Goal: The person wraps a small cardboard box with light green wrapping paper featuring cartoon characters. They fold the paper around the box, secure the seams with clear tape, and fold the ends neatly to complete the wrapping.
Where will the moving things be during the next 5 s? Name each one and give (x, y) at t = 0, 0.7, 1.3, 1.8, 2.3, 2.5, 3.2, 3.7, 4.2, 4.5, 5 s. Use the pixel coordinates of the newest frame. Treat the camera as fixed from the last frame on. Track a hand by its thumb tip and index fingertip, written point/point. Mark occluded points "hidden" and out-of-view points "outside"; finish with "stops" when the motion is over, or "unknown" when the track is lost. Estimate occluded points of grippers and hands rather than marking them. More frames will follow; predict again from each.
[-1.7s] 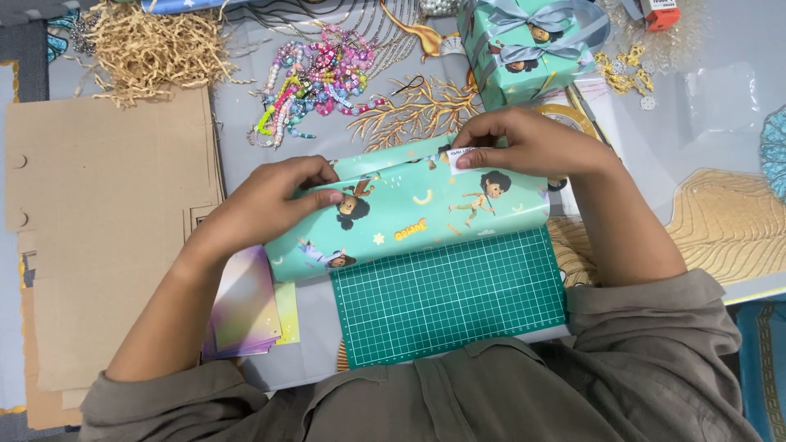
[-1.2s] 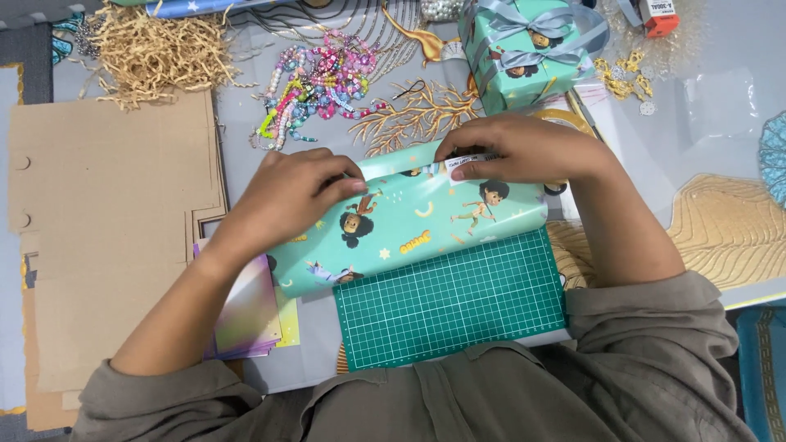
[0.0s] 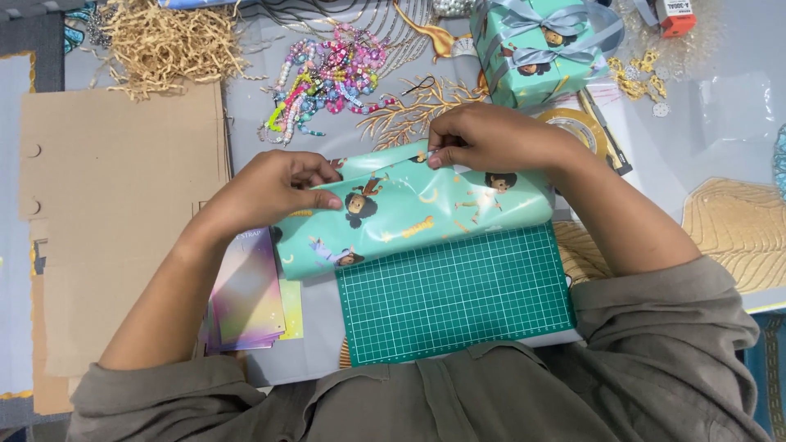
left hand: (339, 205)/(337, 189) (343, 174)/(343, 183) (356, 161)/(356, 133) (380, 189)/(378, 161) (379, 195)/(390, 166) (375, 187)/(385, 152) (365, 200)/(358, 196) (372, 201)/(386, 179) (367, 205)/(398, 198) (367, 205)/(406, 195) (356, 202)/(402, 193)
right hand: (432, 163)/(443, 162) (432, 163)/(448, 165) (433, 166)/(452, 166) (456, 171)/(464, 161) (454, 164)/(456, 160) (451, 156)/(456, 155) (464, 168)/(457, 153) (416, 263)/(405, 184) (504, 133)/(503, 132) (513, 142)/(506, 135) (514, 113)/(524, 139)

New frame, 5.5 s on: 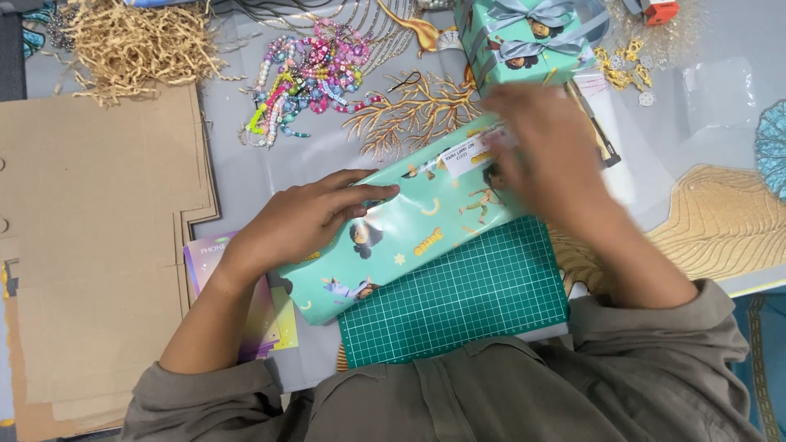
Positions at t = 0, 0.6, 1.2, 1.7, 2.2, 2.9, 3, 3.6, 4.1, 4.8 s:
light green cartoon wrapping paper: (408, 217) (412, 219) (411, 218) (415, 216) (416, 217) (421, 218) (419, 218) (420, 227) (422, 213) (414, 214)
left hand: (356, 206)/(394, 192) (360, 208)/(395, 190) (375, 222)/(381, 186) (396, 272)/(379, 208) (337, 197)/(349, 191) (387, 210)/(381, 167) (391, 212)/(381, 172) (394, 227)/(393, 185) (434, 292)/(400, 216) (413, 284)/(401, 200)
right hand: (488, 148)/(480, 112) (426, 243)/(447, 157) (401, 275)/(392, 194) (401, 275)/(392, 194) (398, 272)/(394, 189) (397, 255)/(395, 182) (396, 254)/(394, 181) (401, 269)/(396, 194) (408, 242)/(399, 192) (439, 228)/(433, 177)

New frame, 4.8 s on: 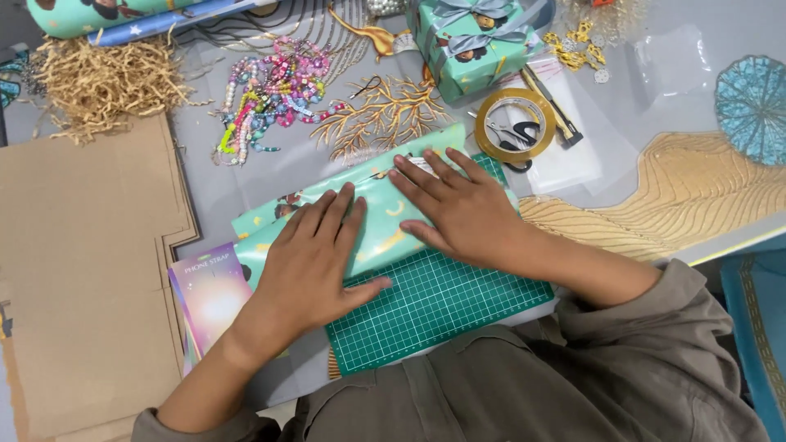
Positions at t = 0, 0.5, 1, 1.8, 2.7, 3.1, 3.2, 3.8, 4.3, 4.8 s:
light green cartoon wrapping paper: (375, 211) (380, 212) (386, 223) (374, 230) (369, 216) (369, 216) (369, 216) (369, 216) (377, 215) (380, 218)
roll of yellowish clear tape: (513, 125) (512, 126) (540, 112) (381, 156) (372, 197) (386, 192) (388, 193) (371, 196) (370, 185) (368, 179)
left hand: (386, 281)/(365, 200) (360, 217)/(366, 193) (367, 216)/(379, 197) (341, 209)/(346, 212) (405, 230)/(373, 206) (380, 226)/(378, 217) (379, 221)/(375, 216) (316, 249)/(338, 253) (335, 260)/(348, 256) (312, 256)/(295, 246)
right hand: (404, 223)/(394, 175) (503, 166)/(506, 154) (572, 105)/(568, 103) (430, 136)/(415, 135) (399, 236)/(392, 210) (387, 257)/(396, 213) (384, 254)/(391, 216) (377, 249)/(378, 232) (375, 235)/(375, 222) (379, 224)/(373, 208)

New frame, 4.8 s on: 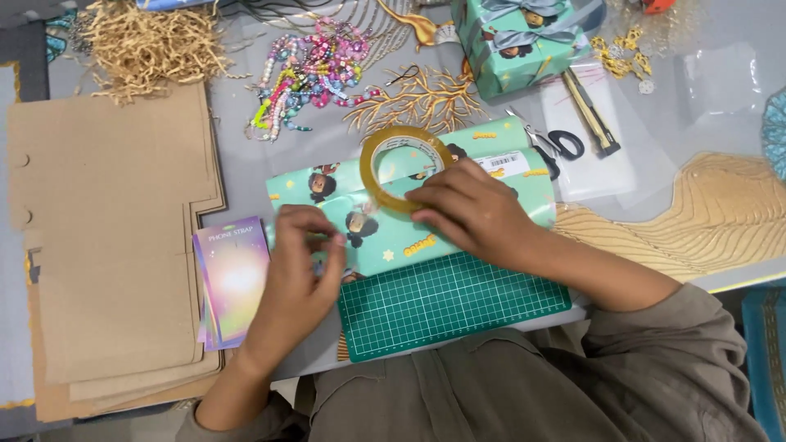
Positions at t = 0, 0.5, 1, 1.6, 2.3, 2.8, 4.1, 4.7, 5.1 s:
light green cartoon wrapping paper: (409, 209) (424, 263) (424, 263) (424, 263) (424, 263) (414, 254) (420, 248) stops
roll of yellowish clear tape: (405, 168) (400, 178) (403, 148) (391, 64) (391, 99) (389, 121) (368, 100) stops
black-handled scissors: (549, 145) (549, 145) (549, 145) (549, 145) (549, 145) (549, 145) (599, 116) (427, 100) (425, 102)
left hand: (343, 238)/(327, 227) (351, 223)/(412, 233) (388, 239)/(401, 217) (374, 97)/(378, 83) (393, 105)/(393, 110) (380, 102)/(377, 107) (363, 88)/(364, 90) stops
right hand: (411, 214)/(406, 198) (434, 205)/(427, 191) (442, 218)/(440, 194) (404, 114)/(402, 95) (515, 105)/(519, 95) (509, 345)/(479, 325) (602, 148)/(594, 97) (449, 126)/(428, 87) (444, 122)/(423, 89)

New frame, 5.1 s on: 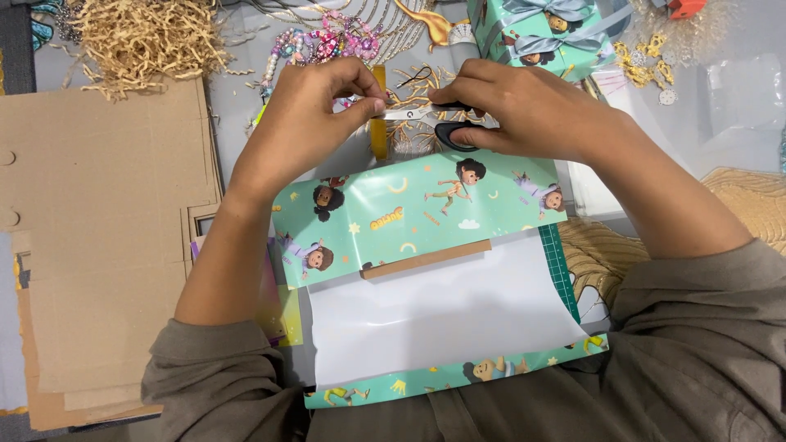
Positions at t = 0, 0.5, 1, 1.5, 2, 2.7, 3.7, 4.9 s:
light green cartoon wrapping paper: (432, 275) (432, 275) (432, 275) (428, 280) (430, 277) (419, 227) stops
roll of yellowish clear tape: (378, 114) (385, 113) (386, 115) (376, 112) (351, 117) (346, 110) stops
black-handled scissors: (440, 117) (488, 112) (573, 176) (581, 176) stops
left hand: (377, 104)/(377, 106) (377, 97)/(375, 103) (373, 106)/(376, 105) (392, 142)/(378, 127) (335, 92)/(351, 111) (372, 287)/(394, 228) (254, 322)/(299, 312) (447, 272)/(421, 208)
right hand: (457, 135)/(436, 99) (505, 129)/(483, 94) (611, 177)/(579, 174) (512, 369)/(506, 363) (520, 381)/(492, 372) (464, 195)/(449, 187) (434, 208)/(441, 190) (430, 190)/(441, 182)

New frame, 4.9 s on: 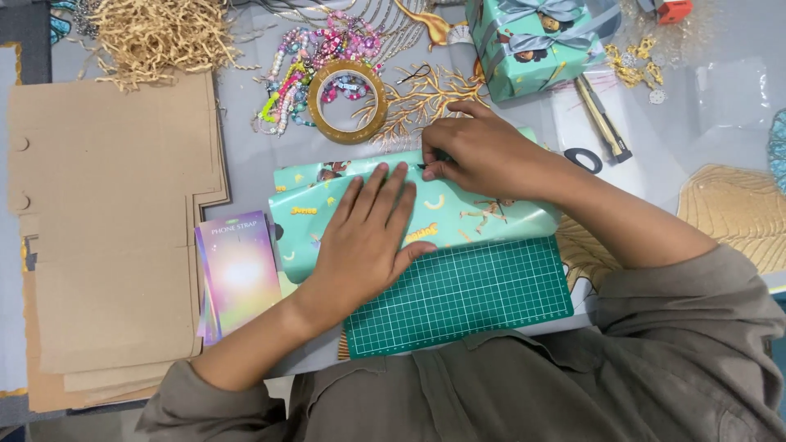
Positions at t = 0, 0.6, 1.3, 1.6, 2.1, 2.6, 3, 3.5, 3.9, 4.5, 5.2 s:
left hand: (438, 248)/(414, 186) (419, 216)/(411, 176) (420, 217)/(415, 184) (414, 214)/(416, 189) (428, 226)/(412, 186) (443, 232)/(414, 185) stops
right hand: (424, 173)/(434, 165) (447, 169)/(427, 162) (441, 189)/(427, 175) (428, 215)/(423, 196) (448, 168)/(447, 167) (429, 160)/(424, 152) (397, 154)/(416, 157) (401, 157)/(415, 165) (400, 160)/(416, 164) (400, 167)/(416, 166) (423, 166)/(408, 160)

